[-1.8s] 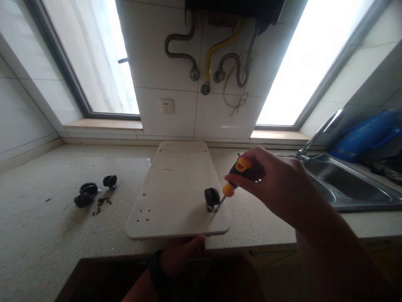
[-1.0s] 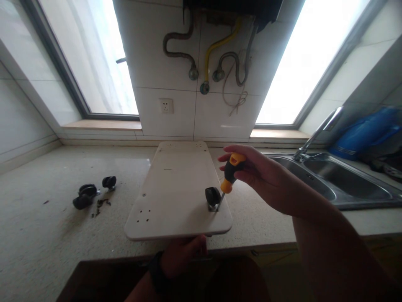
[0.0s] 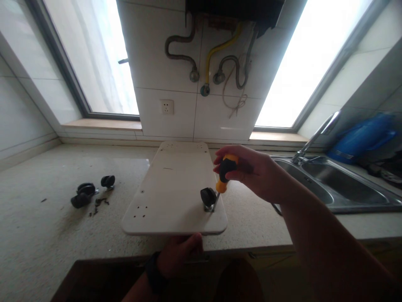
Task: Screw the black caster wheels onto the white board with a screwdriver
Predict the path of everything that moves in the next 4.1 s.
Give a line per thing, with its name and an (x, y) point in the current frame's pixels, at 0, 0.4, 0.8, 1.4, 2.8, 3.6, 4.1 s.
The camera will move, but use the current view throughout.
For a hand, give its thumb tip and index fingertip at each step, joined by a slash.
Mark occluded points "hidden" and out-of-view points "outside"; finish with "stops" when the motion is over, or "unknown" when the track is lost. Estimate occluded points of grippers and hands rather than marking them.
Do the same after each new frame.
black caster wheel: (208, 198) (209, 198) (212, 203) (211, 199) (211, 207) stops
left hand: (200, 231)/(199, 255) (200, 230)/(199, 254) (214, 265)/(211, 279) (212, 206)/(207, 189) (230, 200)/(222, 189) (232, 193)/(223, 182) (232, 193)/(232, 189)
right hand: (224, 175)/(216, 156) (214, 177)/(218, 154) (228, 175)/(217, 155) (221, 173)/(222, 153) (227, 175)/(216, 153) (223, 172)/(215, 148) (222, 175)/(221, 158)

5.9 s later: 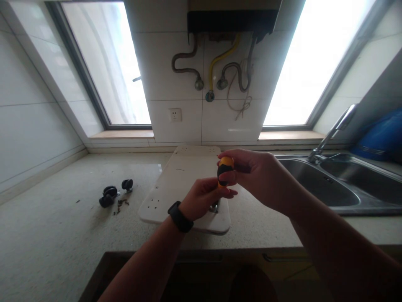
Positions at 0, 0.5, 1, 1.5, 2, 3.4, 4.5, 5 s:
yellow and black screwdriver: (223, 178) (223, 180) (222, 181) (221, 181) (254, 175) (254, 211) stops
black caster wheel: (215, 204) (215, 204) (215, 204) (209, 198) (210, 199) (203, 204) stops
left hand: (231, 191)/(235, 188) (230, 197)/(222, 184) (185, 192)/(195, 201) (194, 220)/(201, 245) (197, 220)/(201, 234) (192, 225)/(198, 231) (192, 225)/(199, 233) (192, 224)/(199, 235)
right hand: (220, 175)/(217, 158) (223, 171)/(213, 153) (218, 178)/(218, 161) (212, 185)/(213, 175) (262, 165)/(267, 158) (288, 202)/(285, 210) stops

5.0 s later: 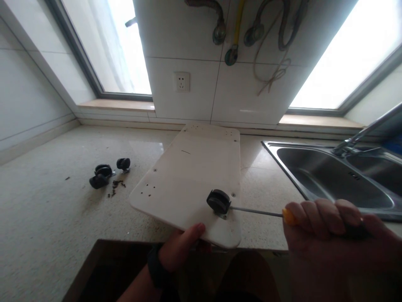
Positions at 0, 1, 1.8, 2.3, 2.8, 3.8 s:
yellow and black screwdriver: (295, 218) (303, 219) (299, 214) (299, 223) (299, 230) (260, 204)
white board: (195, 178) (195, 178) (195, 178) (195, 178) (196, 180) (191, 188)
black caster wheel: (219, 201) (219, 203) (218, 203) (218, 203) (217, 203) (170, 221)
left hand: (202, 224)/(208, 233) (202, 224)/(208, 234) (202, 224)/(208, 235) (201, 223)/(208, 231) (202, 223)/(208, 229) (146, 234)/(158, 228)
right hand: (376, 222)/(354, 226) (381, 226)/(358, 228) (366, 215)/(347, 219) unknown

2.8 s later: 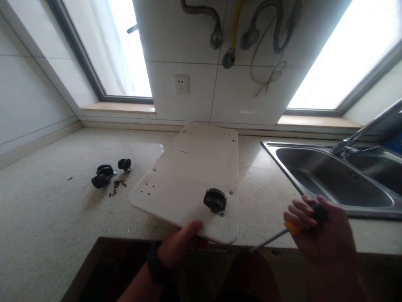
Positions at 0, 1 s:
yellow and black screwdriver: (294, 226) (258, 201)
white board: (194, 178) (190, 186)
black caster wheel: (215, 200) (169, 217)
left hand: (200, 220)/(207, 226) (146, 229)/(158, 224)
right hand: (316, 201)/(315, 205) (257, 181)/(255, 179)

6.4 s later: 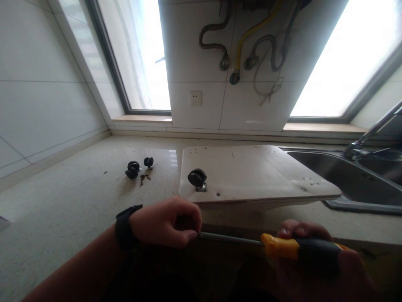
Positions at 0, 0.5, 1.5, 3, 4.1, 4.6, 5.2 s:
yellow and black screwdriver: (283, 248) (281, 251) (272, 176) (211, 148) (214, 143) (217, 148) (211, 146)
small dark screw: (199, 234) (200, 229) (212, 190) (205, 185) hidden hidden hidden
left hand: (191, 240)/(195, 238) (195, 233)/(196, 233) (195, 199)/(196, 195) (185, 189)/(194, 189) (221, 158)/(212, 153) (222, 158)/(212, 151) (213, 158)/(214, 154)
right hand: (342, 244)/(307, 237) (342, 258)/(302, 241) (289, 157)/(294, 156) (208, 130)/(206, 117) (201, 128)/(217, 121) (208, 131)/(223, 122) (203, 134)/(210, 121)

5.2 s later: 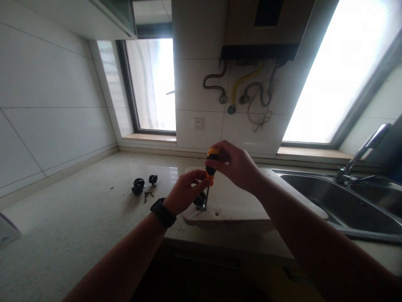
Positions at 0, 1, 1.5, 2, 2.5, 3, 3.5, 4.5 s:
yellow and black screwdriver: (210, 172) (210, 167) (215, 155) (211, 154) stops
left hand: (212, 181)/(213, 178) (213, 177)/(215, 174) (218, 162)/(219, 163) (210, 164)/(212, 162) (213, 171)/(211, 172) (214, 172)/(214, 173) (214, 174)/(211, 173) (213, 175)/(208, 176)
right hand: (205, 164)/(211, 153) (215, 158)/(204, 154) (220, 147)/(212, 146) (210, 147)/(206, 145) (209, 147)/(205, 144) (207, 146)/(210, 145) (205, 147)/(218, 145) (210, 146)/(210, 143)

